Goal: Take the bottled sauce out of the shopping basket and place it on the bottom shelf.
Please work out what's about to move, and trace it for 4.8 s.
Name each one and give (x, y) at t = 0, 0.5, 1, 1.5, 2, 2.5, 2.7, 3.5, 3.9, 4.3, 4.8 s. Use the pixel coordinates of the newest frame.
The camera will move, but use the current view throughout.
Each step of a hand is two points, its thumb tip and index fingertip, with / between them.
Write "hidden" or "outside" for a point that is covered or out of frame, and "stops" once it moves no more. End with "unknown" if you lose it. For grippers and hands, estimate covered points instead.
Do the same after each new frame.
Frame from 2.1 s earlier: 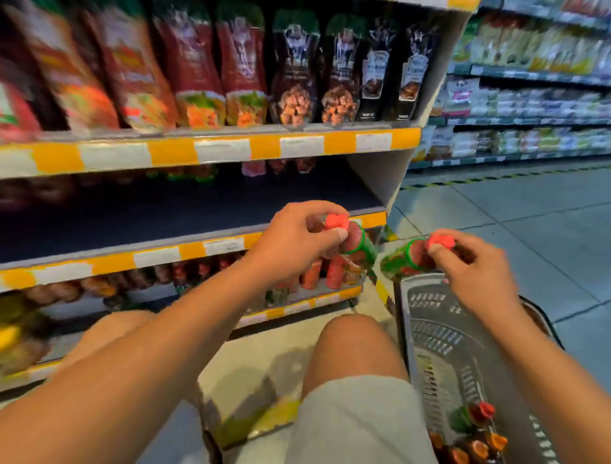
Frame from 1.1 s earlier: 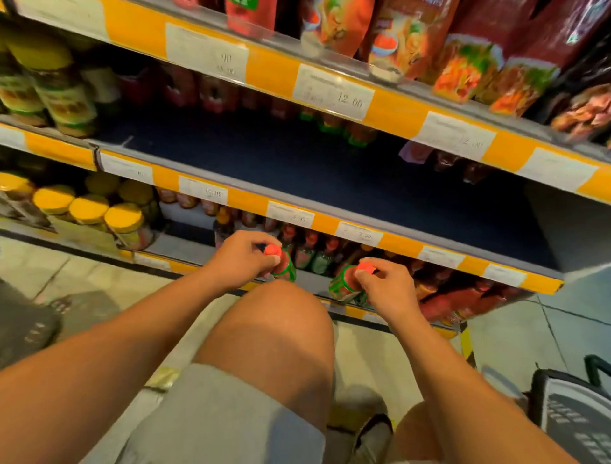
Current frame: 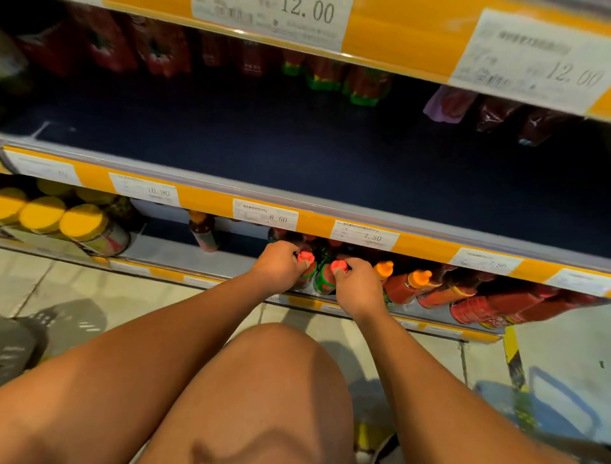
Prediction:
left hand: (310, 258)/(303, 268) (300, 264)/(300, 259) (439, 322)/(445, 310) outside outside outside outside outside outside outside outside
right hand: (339, 264)/(334, 267) (340, 282)/(348, 265) (491, 330)/(490, 307) outside outside outside outside outside outside outside unknown

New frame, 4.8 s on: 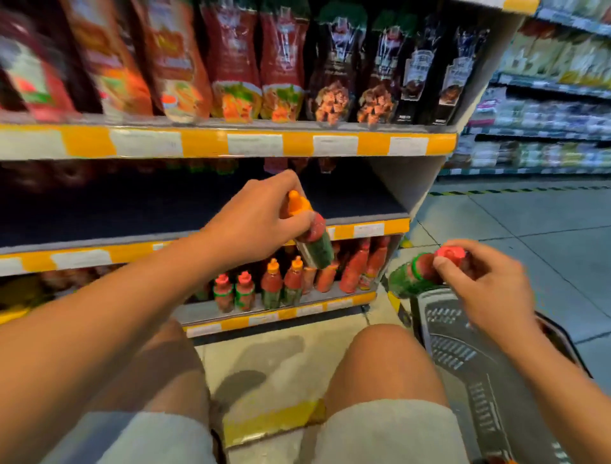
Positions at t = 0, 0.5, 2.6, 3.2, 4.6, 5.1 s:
orange-capped sauce bottle with dark green label: (310, 232) (94, 276) hidden hidden hidden hidden
red-capped sauce bottle with green label: (423, 272) (230, 275) (201, 301) hidden hidden hidden
left hand: (316, 213)/(303, 207) (100, 263)/(79, 262) (164, 282)/(160, 285) (206, 273)/(206, 272) outside outside
right hand: (434, 261)/(437, 256) (237, 265)/(235, 258) (201, 293)/(200, 277) (253, 272)/(249, 254) outside/(494, 456) outside

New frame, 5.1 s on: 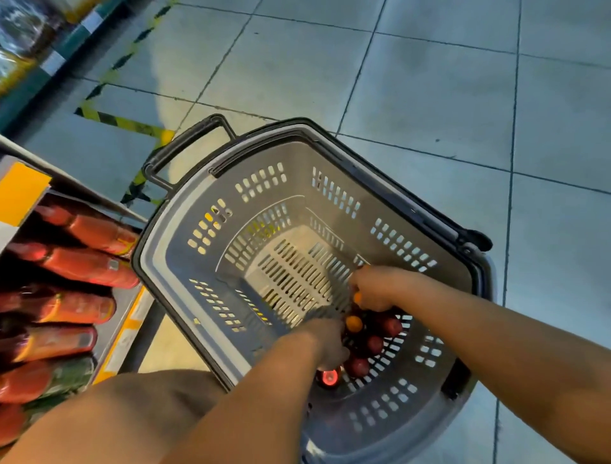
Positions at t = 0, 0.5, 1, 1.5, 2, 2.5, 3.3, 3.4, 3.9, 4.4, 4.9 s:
orange-capped sauce bottle with dark green label: hidden hidden hidden (310, 321) outside hidden outside outside outside outside outside
orange-capped sauce bottle with dark green label: (358, 299) (359, 302) (365, 306) (352, 300) (219, 279) hidden outside outside outside outside outside
left hand: (343, 349)/(334, 340) (318, 359)/(329, 343) (323, 347)/(328, 332) (310, 313)/(309, 296) outside unknown
right hand: (364, 297)/(361, 298) (368, 309)/(355, 303) (365, 317)/(359, 309) (351, 314)/(344, 303) (207, 317)/(184, 288) unknown

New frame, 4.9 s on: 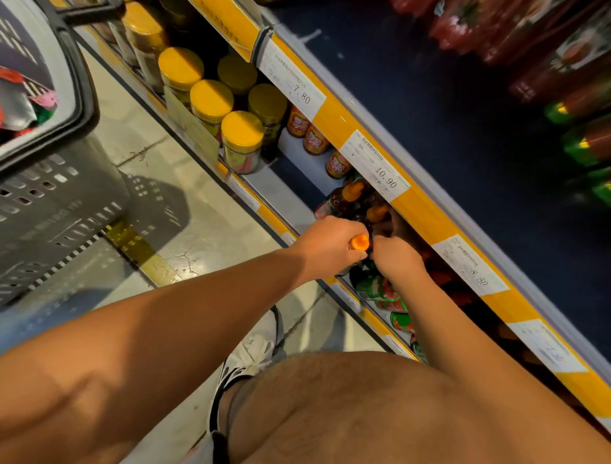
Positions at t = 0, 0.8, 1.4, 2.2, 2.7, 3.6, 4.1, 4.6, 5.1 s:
orange-capped sauce bottle with dark green label: (356, 249) (383, 278) hidden hidden hidden hidden hidden hidden hidden
orange-capped sauce bottle with dark green label: (378, 218) (393, 238) stops
left hand: (364, 248)/(363, 243) (377, 268)/(366, 259) (533, 432)/(490, 399) outside outside outside outside outside outside
right hand: (378, 240)/(374, 249) (492, 395)/(492, 366) outside outside outside outside outside outside outside

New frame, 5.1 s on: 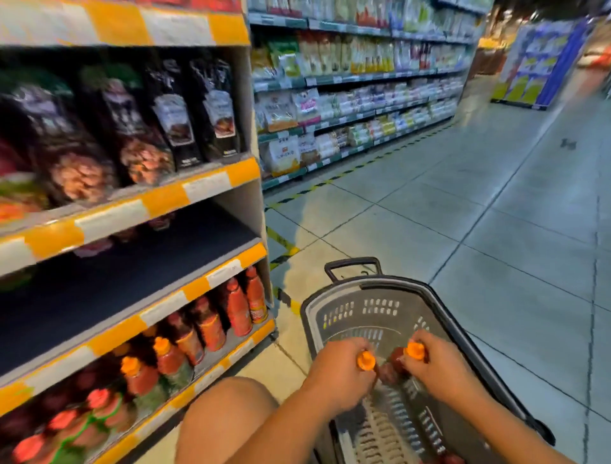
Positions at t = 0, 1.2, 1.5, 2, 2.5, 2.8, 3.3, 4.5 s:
orange-capped sauce bottle with dark green label: (374, 367) outside outside outside outside outside outside outside
orange-capped sauce bottle with dark green label: (403, 360) outside outside outside outside outside outside outside
left hand: (370, 371)/(370, 363) outside outside outside outside outside outside (279, 354)/(276, 349)
right hand: (402, 365)/(412, 360) outside outside outside outside outside outside (371, 378)/(362, 366)

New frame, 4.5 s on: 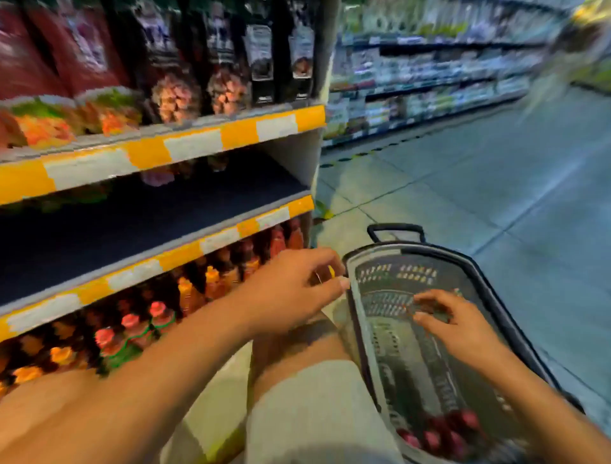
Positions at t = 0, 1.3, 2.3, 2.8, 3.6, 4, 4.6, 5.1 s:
red sauce bottle with orange-red label: (409, 439) hidden hidden (415, 336) (159, 253) outside outside outside
red sauce bottle with orange-red label: hidden hidden hidden (438, 393) (333, 250) (1, 304) outside outside
left hand: (348, 280)/(343, 277) (401, 453)/(396, 435) (397, 422)/(400, 414) (425, 336)/(421, 326) (115, 249)/(109, 234) outside outside outside
right hand: (416, 327)/(410, 314) (440, 441)/(437, 437) (445, 448)/(428, 438) (440, 394)/(440, 384) (354, 245)/(361, 236) (25, 289)/(25, 276) outside outside

